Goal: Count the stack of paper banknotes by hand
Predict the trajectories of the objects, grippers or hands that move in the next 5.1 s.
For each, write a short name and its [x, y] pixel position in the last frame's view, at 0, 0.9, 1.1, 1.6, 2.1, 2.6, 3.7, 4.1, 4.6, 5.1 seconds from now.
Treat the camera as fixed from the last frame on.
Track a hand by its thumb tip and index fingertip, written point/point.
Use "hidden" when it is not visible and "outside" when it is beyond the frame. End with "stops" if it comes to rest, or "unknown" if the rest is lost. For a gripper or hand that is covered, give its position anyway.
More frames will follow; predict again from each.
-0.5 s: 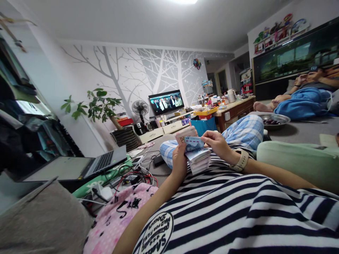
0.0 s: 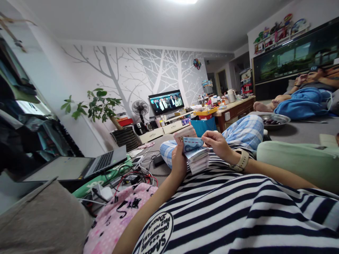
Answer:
left hand: [183, 140]/[190, 145] [185, 144]/[188, 145] [183, 141]/[188, 145] [185, 138]/[190, 136] [188, 142]/[190, 139] unknown
right hand: [201, 137]/[204, 143] [200, 140]/[205, 146] [200, 140]/[205, 147] [200, 140]/[204, 147] [199, 137]/[204, 144] [199, 138]/[203, 144] [198, 163]/[192, 150] [198, 168]/[195, 156] [199, 142]/[206, 151] [199, 140]/[204, 142]

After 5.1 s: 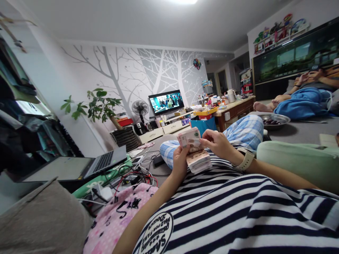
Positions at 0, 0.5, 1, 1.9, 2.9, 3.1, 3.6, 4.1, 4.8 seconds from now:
right hand: [199, 141]/[205, 143] [199, 140]/[206, 144] [200, 145]/[202, 148] [202, 137]/[206, 140] [202, 143]/[206, 146] [203, 145]/[206, 147] [205, 150]/[207, 152] [203, 139]/[209, 143] [202, 138]/[205, 144]

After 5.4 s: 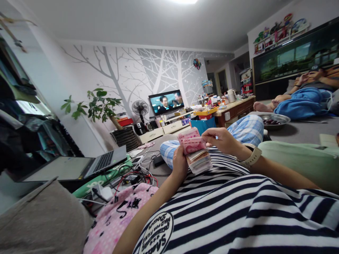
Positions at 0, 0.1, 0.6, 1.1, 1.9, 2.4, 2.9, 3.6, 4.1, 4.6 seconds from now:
right hand: [202, 139]/[202, 142] [202, 139]/[202, 142] [204, 147]/[205, 148] [207, 152]/[207, 154] [202, 138]/[206, 142] [202, 141]/[207, 143] [201, 142]/[206, 144] [203, 149]/[205, 150] [204, 155]/[206, 155] [201, 143]/[210, 146]

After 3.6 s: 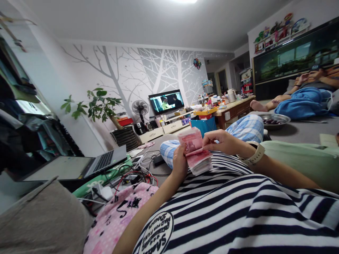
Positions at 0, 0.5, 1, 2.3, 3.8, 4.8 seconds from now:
right hand: [203, 149]/[205, 149] [205, 155]/[206, 155] [201, 143]/[210, 146] [203, 146]/[205, 148] [202, 139]/[207, 143] [204, 150]/[206, 152]

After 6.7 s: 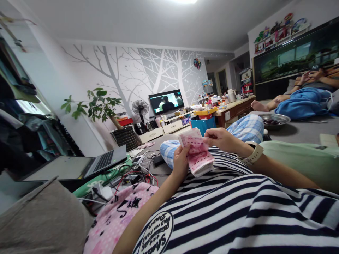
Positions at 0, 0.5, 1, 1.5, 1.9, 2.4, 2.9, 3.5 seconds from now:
left hand: [191, 145]/[192, 143] [186, 146]/[189, 146] [187, 147]/[192, 150] [185, 145]/[188, 146] [184, 143]/[190, 145] [188, 143]/[190, 143] [190, 144]/[192, 143] [191, 144]/[192, 143]
right hand: [203, 141]/[207, 143] [204, 139]/[208, 144] [203, 145]/[205, 147] [206, 155]/[207, 156] [207, 157]/[208, 158] [203, 143]/[210, 145] [203, 141]/[208, 143] [204, 139]/[207, 143]

